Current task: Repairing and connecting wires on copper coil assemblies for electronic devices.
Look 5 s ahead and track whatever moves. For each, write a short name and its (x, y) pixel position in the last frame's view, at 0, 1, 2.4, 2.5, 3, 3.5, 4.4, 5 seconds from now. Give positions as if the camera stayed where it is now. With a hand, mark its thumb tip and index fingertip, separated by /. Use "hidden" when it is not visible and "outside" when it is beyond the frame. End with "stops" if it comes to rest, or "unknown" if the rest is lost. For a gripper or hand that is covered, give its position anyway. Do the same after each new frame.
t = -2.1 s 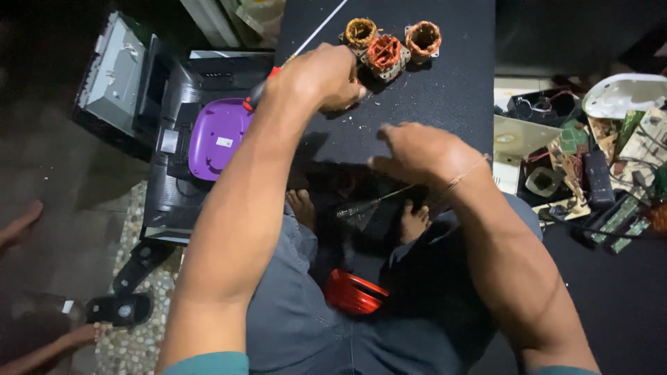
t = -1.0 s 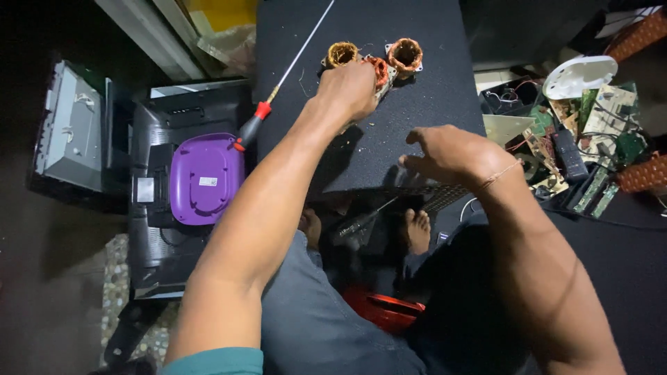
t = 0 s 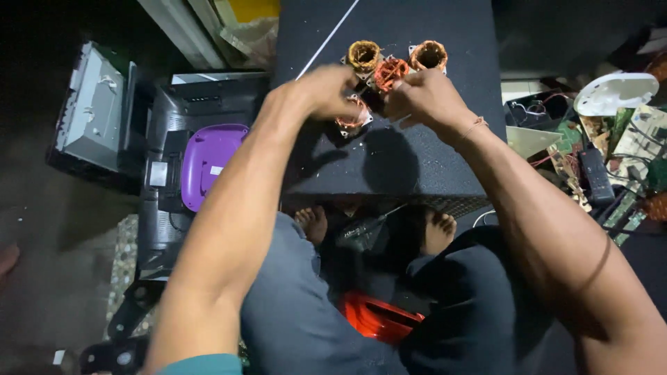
copper coil stator with loose, frayed windings: (353, 117) (335, 112) (365, 125) (363, 126) (362, 126) (362, 126) (387, 101) (416, 79)
left hand: (365, 118)/(356, 75) (347, 131)/(325, 115) (399, 53)/(385, 71) (396, 44)/(394, 65) outside/(361, 20) (279, 6)/(291, 6) (348, 84)/(356, 93) (382, 72)/(395, 72)
right hand: (393, 82)/(386, 104) (485, 55)/(473, 71) (379, 109)/(385, 126) (376, 114)/(383, 130) (389, 140)/(381, 154) (403, 127)/(400, 122) (393, 112)/(388, 85) (451, 38)/(396, 60)

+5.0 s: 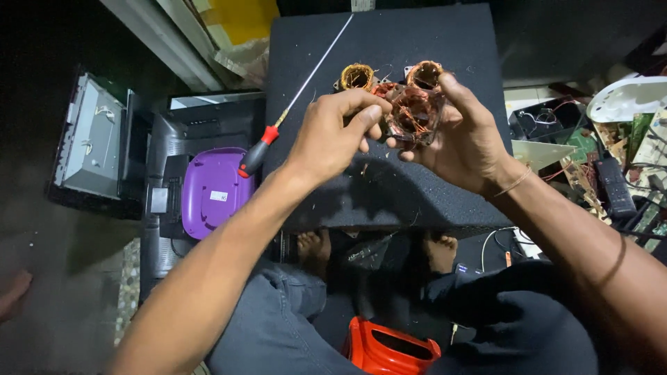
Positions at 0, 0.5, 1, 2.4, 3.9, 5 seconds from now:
copper coil stator with loose, frayed windings: (411, 117) (408, 112) (393, 120) (436, 133) (451, 120) (427, 127)
left hand: (374, 108)/(388, 107) (369, 123)/(374, 122) (364, 125)/(374, 128) (386, 91)/(390, 89) (354, 56)/(347, 59) (407, 106)/(409, 112)
right hand: (446, 76)/(389, 94) (425, 68)/(389, 96) (414, 85)/(386, 92) (428, 118)/(418, 102) (447, 117)/(450, 98) (412, 124)/(426, 99)

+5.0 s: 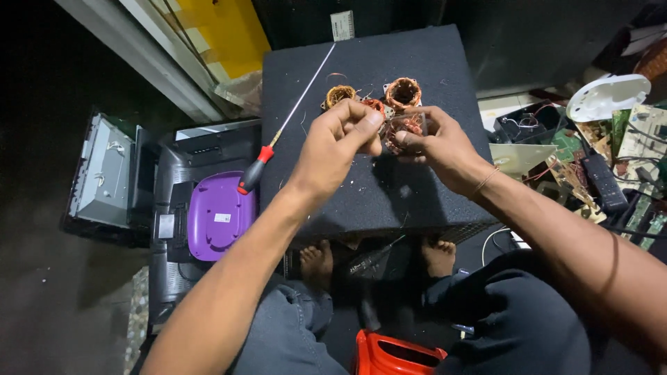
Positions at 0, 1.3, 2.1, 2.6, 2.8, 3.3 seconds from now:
copper coil stator with loose, frayed windings: (404, 133) (437, 123) (415, 122) (415, 124) (415, 126) (420, 124)
left hand: (380, 115)/(384, 121) (227, 98)/(178, 82) (350, 106)/(363, 94) (397, 119)/(388, 90) (376, 112)/(384, 120) (352, 108)/(360, 120)
right hand: (394, 134)/(406, 111) (435, 107)/(435, 94) (408, 113)/(409, 93) (407, 120)/(404, 96) (409, 118)/(404, 93) (426, 107)/(409, 99)

